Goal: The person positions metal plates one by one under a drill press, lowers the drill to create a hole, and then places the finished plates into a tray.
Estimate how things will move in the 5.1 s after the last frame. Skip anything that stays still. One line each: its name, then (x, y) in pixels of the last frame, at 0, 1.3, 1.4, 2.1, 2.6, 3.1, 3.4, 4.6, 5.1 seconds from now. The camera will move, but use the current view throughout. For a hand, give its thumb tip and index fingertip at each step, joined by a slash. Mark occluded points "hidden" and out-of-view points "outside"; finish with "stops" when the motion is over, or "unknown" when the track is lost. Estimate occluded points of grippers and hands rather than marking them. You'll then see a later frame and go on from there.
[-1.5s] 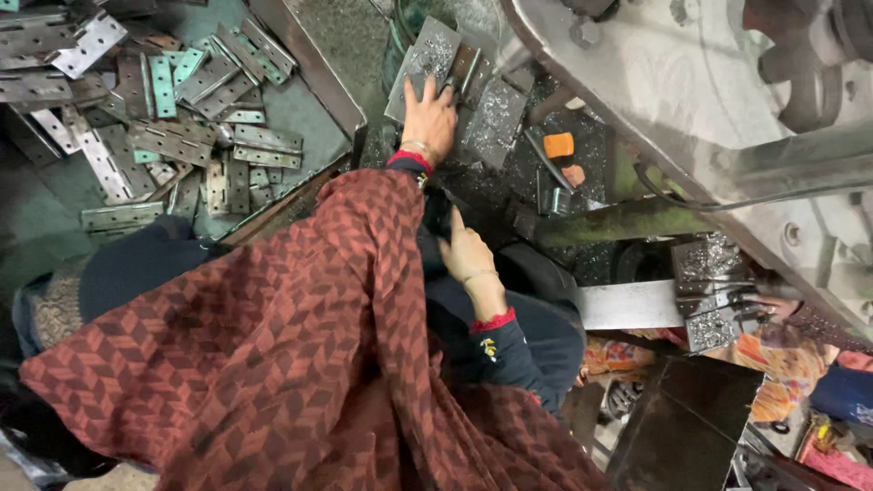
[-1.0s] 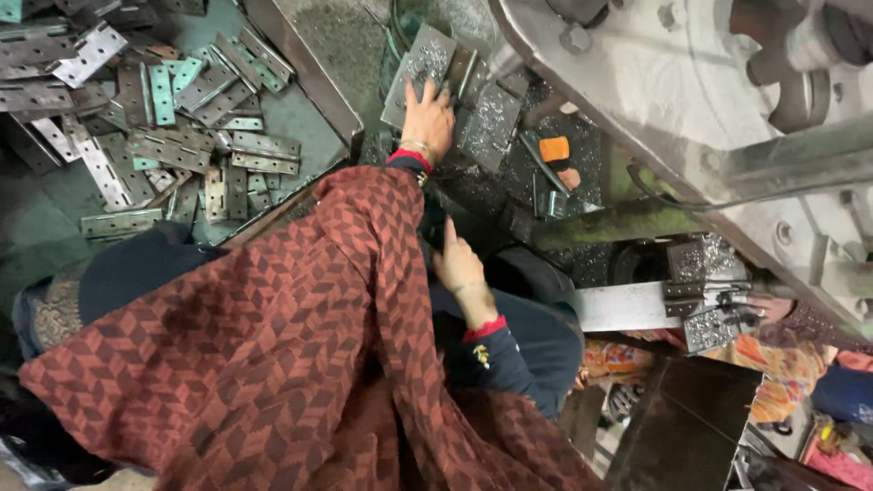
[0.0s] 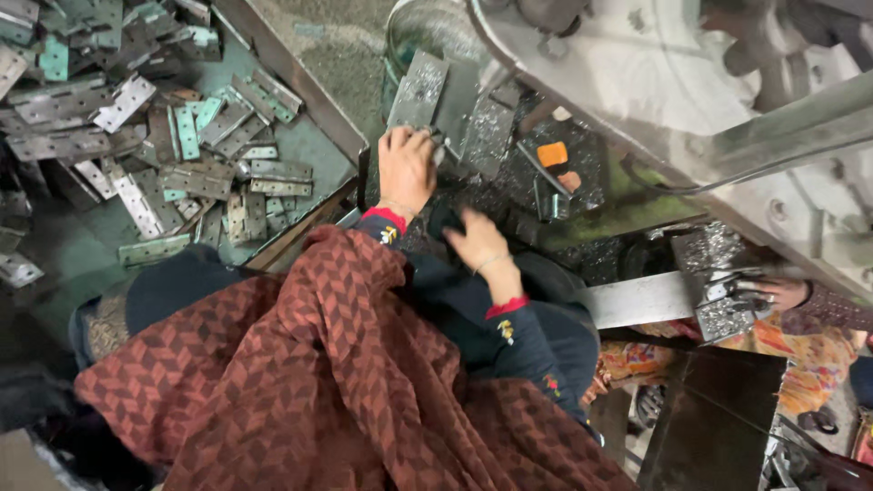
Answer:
steel hinge plate: (443, 145) (457, 127) (453, 123) (457, 98) (459, 94) (471, 80) stops
steel hinge plate: (280, 170) (280, 170) (280, 170) (280, 170) (280, 170) (280, 170) (313, 165) (454, 140) (455, 135)
drill press lever with black grip: (443, 222) (439, 244) (444, 231) (438, 239) (439, 236) (446, 228) (440, 229) (448, 228) (453, 218)
left hand: (431, 165)/(433, 144) (449, 153)/(443, 145) (448, 151)/(442, 145) (449, 122)/(445, 116) (451, 130)/(447, 123) (385, 147)/(382, 132) (304, 165)/(302, 155) (439, 144)/(437, 125) (453, 162)/(447, 156)
right hand: (446, 228)/(462, 199) (440, 272)/(458, 231) (448, 264)/(463, 224) (437, 263)/(455, 224) (440, 261)/(457, 226) (450, 252)/(462, 218) (446, 251)/(458, 217) (451, 253)/(462, 217) (458, 243)/(469, 208)

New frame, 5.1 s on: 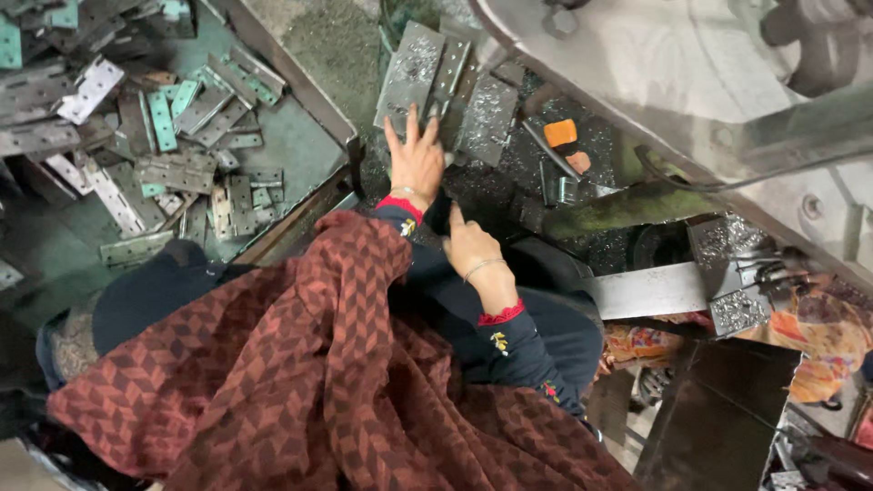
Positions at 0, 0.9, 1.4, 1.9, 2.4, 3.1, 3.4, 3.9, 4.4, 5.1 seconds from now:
steel hinge plate: (438, 123) (447, 98) (454, 86) (456, 74) (459, 74) (434, 153) (450, 146) (441, 136) (442, 112) (445, 114)
drill press lever with black grip: (439, 214) (440, 208) (441, 209) (439, 211) (438, 227) (431, 230) (445, 230) (445, 230) (432, 228) (433, 245)
left hand: (438, 151)/(432, 144) (444, 127)/(437, 117) (444, 113)/(440, 106) (449, 110)/(442, 100) (446, 111)/(445, 95) (420, 171)/(420, 159) (418, 154)/(407, 149) (426, 153)/(414, 134) (440, 144)/(432, 135) (440, 145)/(435, 140)
right hand: (445, 241)/(457, 202) (446, 242)/(460, 202) (445, 240)/(459, 202) (447, 241)/(459, 202) (438, 254)/(456, 212) (433, 250)/(451, 218) (468, 181)/(481, 163) (455, 172)/(456, 160) (433, 261)/(448, 217) (434, 265)/(455, 227)

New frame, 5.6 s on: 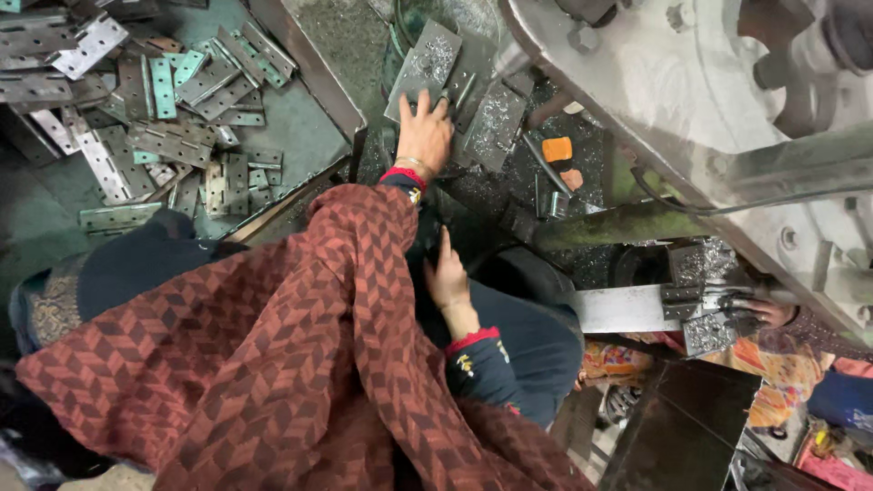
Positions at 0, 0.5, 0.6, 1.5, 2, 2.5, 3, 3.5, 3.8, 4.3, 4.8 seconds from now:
steel hinge plate: (461, 98) (460, 74) (462, 69) (469, 56) stops
steel hinge plate: (226, 184) (226, 184) (226, 184) (226, 184) (229, 178) (232, 171) (230, 175) (250, 138) (341, 82) (445, 115) (458, 112)
drill press lever with black grip: (430, 240) (426, 235) (430, 222) (438, 217) (438, 220) (438, 221) (437, 221) (434, 212) (439, 208) (436, 219) (443, 214)
left hand: (449, 128)/(446, 121) (448, 111)/(443, 102) (447, 116)/(442, 104) (301, 157)/(277, 142) (264, 165)/(233, 157) (258, 168)/(222, 161) (249, 178)/(209, 174) (258, 142)/(225, 147) (364, 112)/(340, 87) (452, 168)/(455, 147) (448, 140)/(442, 130)
right hand: (426, 260)/(451, 223) (433, 252)/(446, 217) (429, 248)/(451, 212) (442, 242)/(457, 203) (440, 244)/(456, 207) (441, 246)/(456, 208) (439, 249)/(457, 210) (436, 243)/(454, 205) (439, 242)/(456, 204) (442, 247)/(456, 206) (447, 245)/(465, 205)

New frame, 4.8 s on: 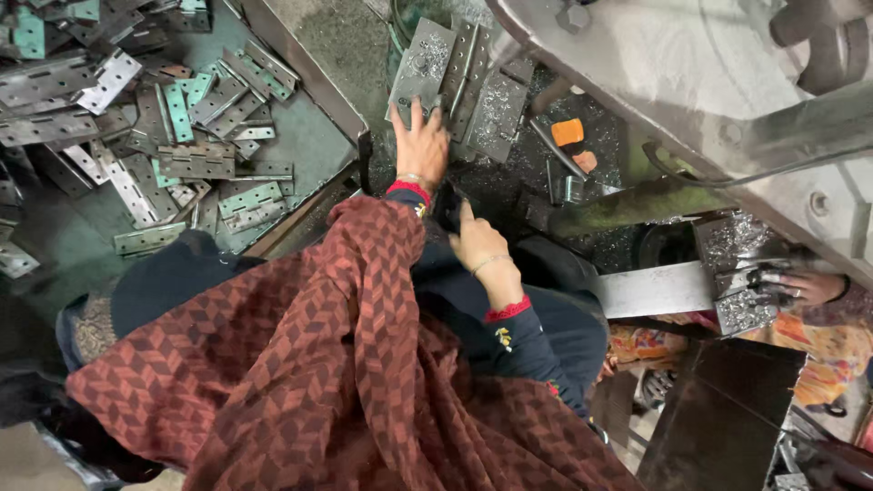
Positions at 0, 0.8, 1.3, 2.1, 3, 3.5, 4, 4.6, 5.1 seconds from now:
steel hinge plate: (456, 106) (451, 97) (454, 87) (467, 72) (452, 97) (438, 127) (429, 139) (429, 139) (466, 121)
drill press lever with black grip: (447, 209) (442, 216) (443, 214) (437, 229) (436, 215) (428, 219) hidden hidden (437, 199)
left hand: (447, 135)/(440, 126) (448, 130)/(441, 118) (449, 121)/(446, 112) (451, 111)/(447, 100) (439, 139)/(432, 130) (425, 179)/(419, 168) (435, 229)/(433, 213) (424, 226)/(426, 207) (440, 140)/(448, 115)
right hand: (452, 239)/(468, 199) (448, 244)/(464, 204) (447, 242)/(463, 203) (437, 250)/(459, 214) (439, 243)/(456, 206) (437, 248)/(449, 208) (424, 228)/(434, 198) (409, 218)/(418, 209) (445, 223)/(454, 199)

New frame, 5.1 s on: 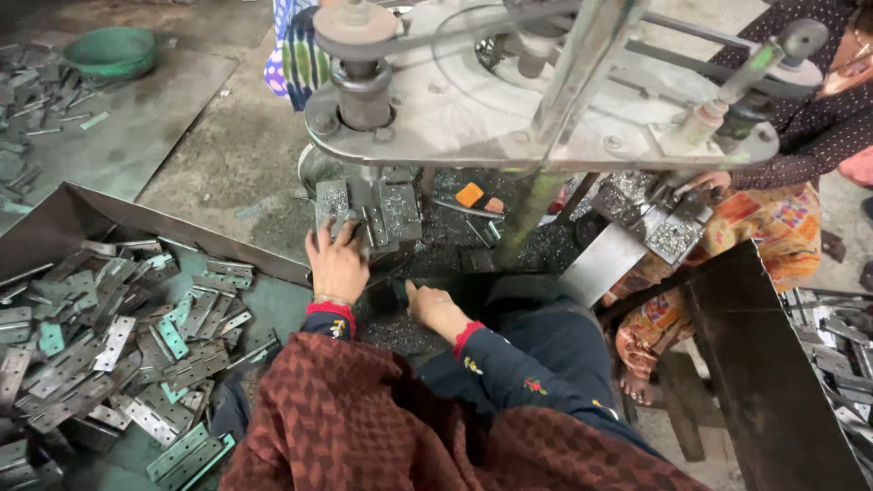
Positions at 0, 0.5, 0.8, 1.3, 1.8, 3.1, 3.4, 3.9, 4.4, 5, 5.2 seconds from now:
steel hinge plate: (368, 226) (360, 236) (357, 230) (363, 237) (366, 249) (363, 218) (363, 214) (363, 204) (359, 189) (363, 182) (353, 183)
drill press lever with black grip: (397, 292) (397, 303) (394, 302) (403, 286) (402, 270) (396, 294) (401, 311) stops
left hand: (363, 248)/(360, 229) (359, 259)/(351, 245) (368, 270)/(354, 255) (360, 268)/(356, 263) (348, 259)/(340, 253) (367, 245)/(363, 242) (367, 241)/(361, 239) (365, 228)/(361, 228) (361, 214)/(358, 213) (365, 214)/(359, 208) (361, 221)/(357, 214)
right hand: (412, 307)/(412, 285) (412, 327)/(409, 291) (408, 327)/(406, 289) (407, 316)/(408, 285) (394, 282)/(406, 249) (414, 327)/(410, 285) (416, 340)/(414, 296) (413, 341)/(412, 298) (410, 334)/(410, 295) (414, 338)/(413, 299) (419, 340)/(415, 294)

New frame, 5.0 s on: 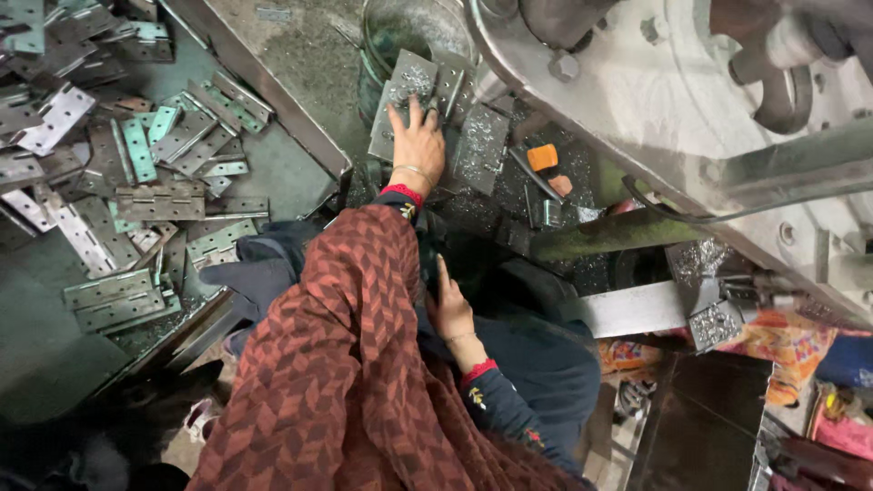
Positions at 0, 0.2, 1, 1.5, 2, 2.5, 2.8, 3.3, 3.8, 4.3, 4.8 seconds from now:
shiny steel hinge plate: (86, 233) (86, 233) (86, 233) (86, 233) (86, 233) (99, 239) (94, 244) (377, 144) (434, 146) (435, 133) (436, 139)
left hand: (439, 137)/(433, 125) (434, 145)/(430, 133) outside/(273, 459) outside (141, 364)/(137, 340) (134, 244)/(96, 241) (112, 241)/(56, 250) (369, 150)/(369, 139) (431, 185)/(426, 171) (435, 171)/(430, 163) (432, 172)/(427, 164)
right hand: (425, 295)/(443, 255) (428, 297)/(446, 249) (437, 284)/(447, 242) (435, 286)/(443, 244) (443, 277)/(452, 234) (443, 282)/(453, 239) (440, 284)/(452, 240) (431, 288)/(445, 243) (436, 288)/(450, 243) (434, 290)/(450, 242) (430, 293)/(446, 247)

